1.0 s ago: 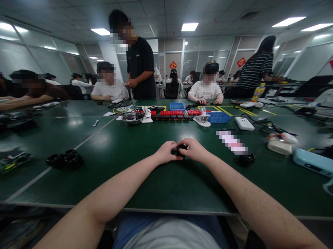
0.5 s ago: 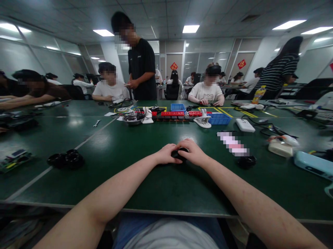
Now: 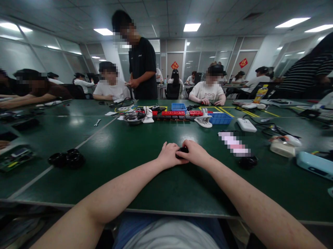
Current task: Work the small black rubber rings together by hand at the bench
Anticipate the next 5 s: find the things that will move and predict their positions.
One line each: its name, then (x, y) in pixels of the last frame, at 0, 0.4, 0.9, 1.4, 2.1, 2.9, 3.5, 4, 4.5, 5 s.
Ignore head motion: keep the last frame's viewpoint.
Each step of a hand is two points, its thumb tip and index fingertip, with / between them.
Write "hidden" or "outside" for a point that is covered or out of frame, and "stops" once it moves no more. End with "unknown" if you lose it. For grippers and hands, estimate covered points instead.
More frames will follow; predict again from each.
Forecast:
left hand: (189, 163)/(180, 155) (185, 164)/(184, 154) (183, 163)/(184, 155) (188, 166)/(183, 150) (182, 166)/(184, 156) (187, 169)/(183, 152) (183, 165)/(184, 154) (183, 164)/(185, 156) (187, 168)/(184, 145) (187, 162)/(178, 156)
right hand: (177, 152)/(183, 149) (181, 156)/(177, 152) (182, 155)/(177, 156) (178, 152)/(182, 147) (181, 157)/(175, 158) (177, 153)/(182, 149) (181, 156)/(177, 152) (180, 155)/(176, 158) (178, 151)/(181, 146) (177, 153)/(183, 150)

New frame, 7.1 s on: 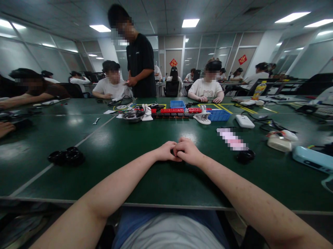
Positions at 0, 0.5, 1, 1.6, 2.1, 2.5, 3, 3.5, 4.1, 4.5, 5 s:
black rubber ring: (178, 152) (179, 154) (180, 154) (179, 150) (177, 145) (175, 148) (176, 148) (179, 145) (179, 146) (178, 145) (175, 147)
right hand: (177, 152)/(177, 157) (176, 145)/(174, 144) (176, 145)/(175, 140) (179, 141)/(178, 138) (176, 145)/(175, 140) (177, 143)/(174, 144) (173, 148)/(172, 145) (176, 142)/(175, 138) (172, 146)/(177, 141) (174, 147)/(175, 141) (178, 146)/(172, 144)

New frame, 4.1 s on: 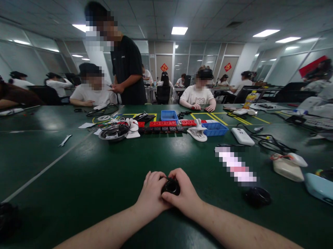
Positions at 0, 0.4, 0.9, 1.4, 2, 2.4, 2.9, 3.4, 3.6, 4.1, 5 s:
black rubber ring: (171, 187) (170, 186) (167, 191) (170, 185) (167, 187) (165, 190) (165, 188) (166, 188) (164, 193) (163, 200) (168, 188)
left hand: (173, 200)/(171, 186) (172, 198)/(171, 182) (167, 201)/(174, 181) (176, 207)/(170, 177) (168, 198)/(172, 181) (164, 199)/(167, 190) (169, 200)/(167, 180) (166, 202)/(166, 184) (164, 209)/(168, 188) (161, 216)/(171, 191) (169, 200)/(166, 184)
right hand: (161, 194)/(169, 181) (165, 192)/(166, 182) (170, 194)/(161, 192) (162, 190)/(167, 178) (168, 191)/(163, 183) (163, 192)/(161, 192) (158, 188)/(158, 183) (158, 193)/(163, 183) (163, 198)/(159, 190) (156, 208)/(156, 204) (161, 190)/(163, 183)

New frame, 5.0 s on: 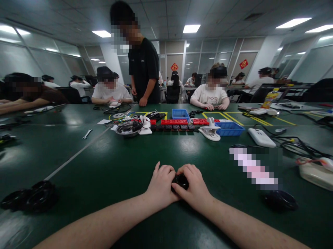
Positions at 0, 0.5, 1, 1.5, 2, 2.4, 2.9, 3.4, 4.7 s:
black rubber ring: (181, 182) (178, 190) (180, 185) (180, 186) (177, 192) (180, 188) (180, 188) (179, 196) (179, 193)
left hand: (182, 194)/(179, 178) (175, 200)/(179, 190) (185, 214)/(182, 175) (182, 199)/(180, 182) (179, 205)/(182, 191) (187, 215)/(182, 177) (180, 203)/(181, 183) (178, 208)/(186, 185) (181, 212)/(186, 179)
right hand: (175, 183)/(177, 177) (183, 193)/(174, 193) (174, 193)/(175, 177) (173, 189)/(174, 181) (181, 195)/(173, 198) (173, 198)/(175, 180) (175, 192)/(175, 185) (180, 200)/(171, 196) (176, 200)/(171, 187)

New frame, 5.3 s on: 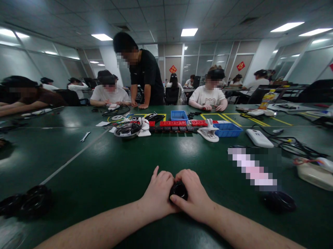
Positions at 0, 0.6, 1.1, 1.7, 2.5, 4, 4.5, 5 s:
black rubber ring: (179, 191) (174, 196) (180, 191) (175, 197) (180, 192) (179, 190) (178, 190) (175, 197)
left hand: (182, 207)/(179, 185) (175, 210)/(181, 197) (187, 216)/(178, 188) (173, 211)/(179, 198) (184, 208)/(179, 188) (178, 215)/(184, 176) (177, 206)/(181, 186) (175, 209)/(177, 194)
right hand: (170, 195)/(176, 185) (184, 207)/(176, 211) (172, 194)/(177, 185) (183, 205)/(172, 205) (170, 194)/(177, 187) (175, 193)/(175, 179) (173, 194)/(173, 185) (181, 205)/(174, 210)

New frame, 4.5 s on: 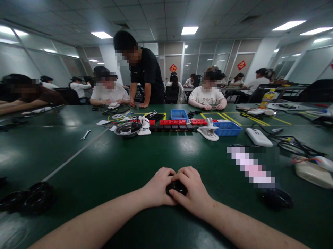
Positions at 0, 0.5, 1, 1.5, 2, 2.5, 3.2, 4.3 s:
black rubber ring: (177, 187) (175, 194) (178, 187) (178, 186) (174, 194) (176, 197) (177, 185) (183, 173)
left hand: (177, 202)/(181, 183) (175, 206)/(177, 191) (185, 211)/(179, 181) (181, 208)/(180, 183) (174, 206)/(180, 193) (176, 211)/(185, 182) (178, 201)/(181, 182) (176, 183)/(173, 174)
right hand: (173, 190)/(173, 182) (181, 201)/(174, 206) (170, 190)/(176, 182) (172, 189)/(175, 183) (181, 200)/(171, 204) (179, 203)/(167, 196) (174, 189)/(172, 174) (180, 180)/(182, 171)

